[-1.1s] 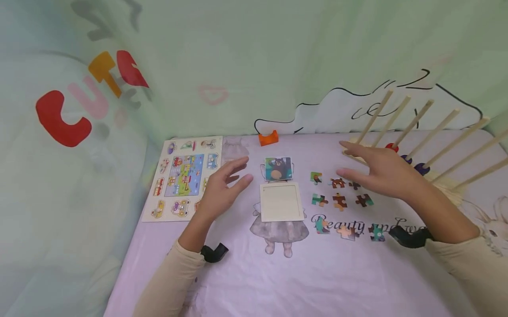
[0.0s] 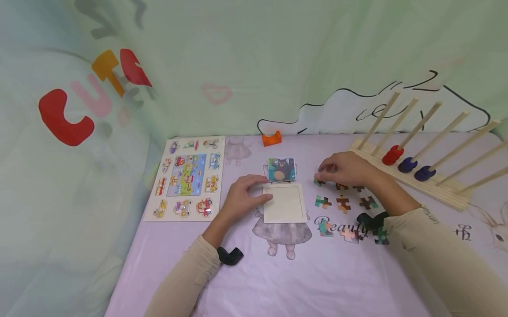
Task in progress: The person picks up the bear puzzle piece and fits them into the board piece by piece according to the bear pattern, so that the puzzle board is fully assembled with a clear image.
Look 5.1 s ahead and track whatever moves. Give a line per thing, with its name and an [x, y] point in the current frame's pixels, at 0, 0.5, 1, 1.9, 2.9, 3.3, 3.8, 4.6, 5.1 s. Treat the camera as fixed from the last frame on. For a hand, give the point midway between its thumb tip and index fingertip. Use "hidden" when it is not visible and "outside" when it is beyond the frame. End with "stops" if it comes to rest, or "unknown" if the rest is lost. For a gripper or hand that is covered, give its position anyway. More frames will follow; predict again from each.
green corner jigsaw piece: [318, 179] [319, 178] [319, 178] [314, 177] [284, 189] [277, 192] [273, 193] stops
right hand: [329, 174] [330, 178] [332, 180] [327, 176] [299, 186] [292, 189] [288, 190] stops

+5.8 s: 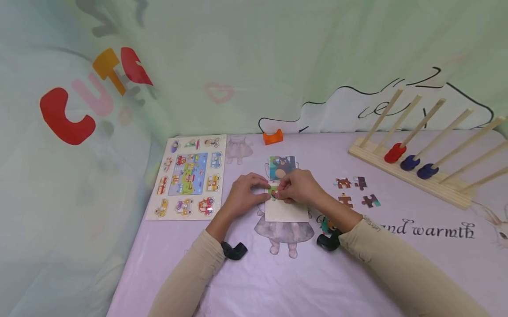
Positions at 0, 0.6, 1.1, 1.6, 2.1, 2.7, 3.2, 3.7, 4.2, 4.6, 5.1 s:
right hand: [289, 195] [290, 196] [290, 195] [290, 195] [300, 190] [333, 178] [353, 178] [360, 181] stops

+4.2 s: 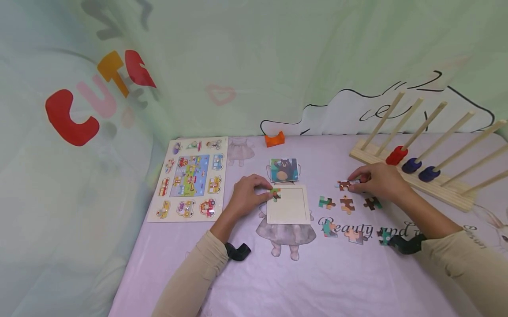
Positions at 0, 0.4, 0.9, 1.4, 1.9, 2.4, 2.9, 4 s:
brown bear-face jigsaw piece: [344, 186] [344, 186] [345, 187] [339, 186] [323, 186] [302, 191] [289, 192] [285, 193]
right hand: [360, 184] [359, 184] [362, 183] [356, 184] [341, 184] [320, 188] [307, 190] [302, 190]

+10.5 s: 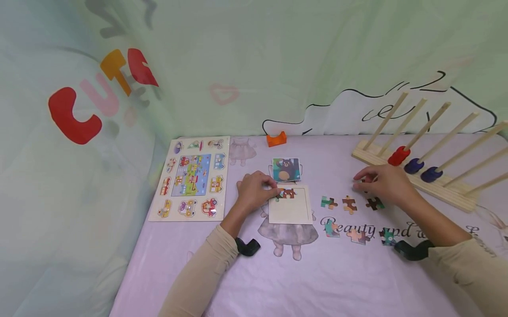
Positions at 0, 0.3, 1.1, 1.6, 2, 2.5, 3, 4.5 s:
dark purple corner jigsaw piece: [364, 181] [364, 181] [365, 183] [366, 182] [366, 184] [359, 183] [341, 184] [303, 187]
right hand: [365, 183] [369, 183] [371, 184] [372, 184] [374, 186] [367, 183] [348, 183] [316, 185]

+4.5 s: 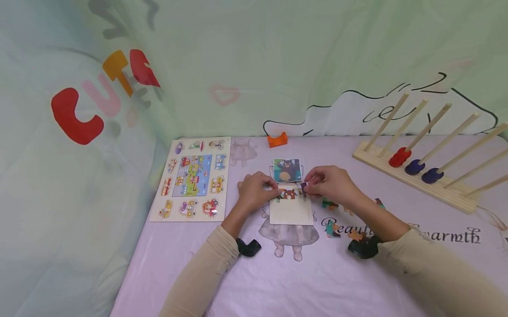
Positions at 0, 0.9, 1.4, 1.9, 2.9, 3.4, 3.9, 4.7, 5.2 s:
left hand: [291, 191] [290, 191] [290, 191] [290, 191] [302, 190] [302, 190] [302, 190] [300, 190] [284, 191]
right hand: [317, 186] [313, 191] [314, 191] [316, 192] [319, 198] stops

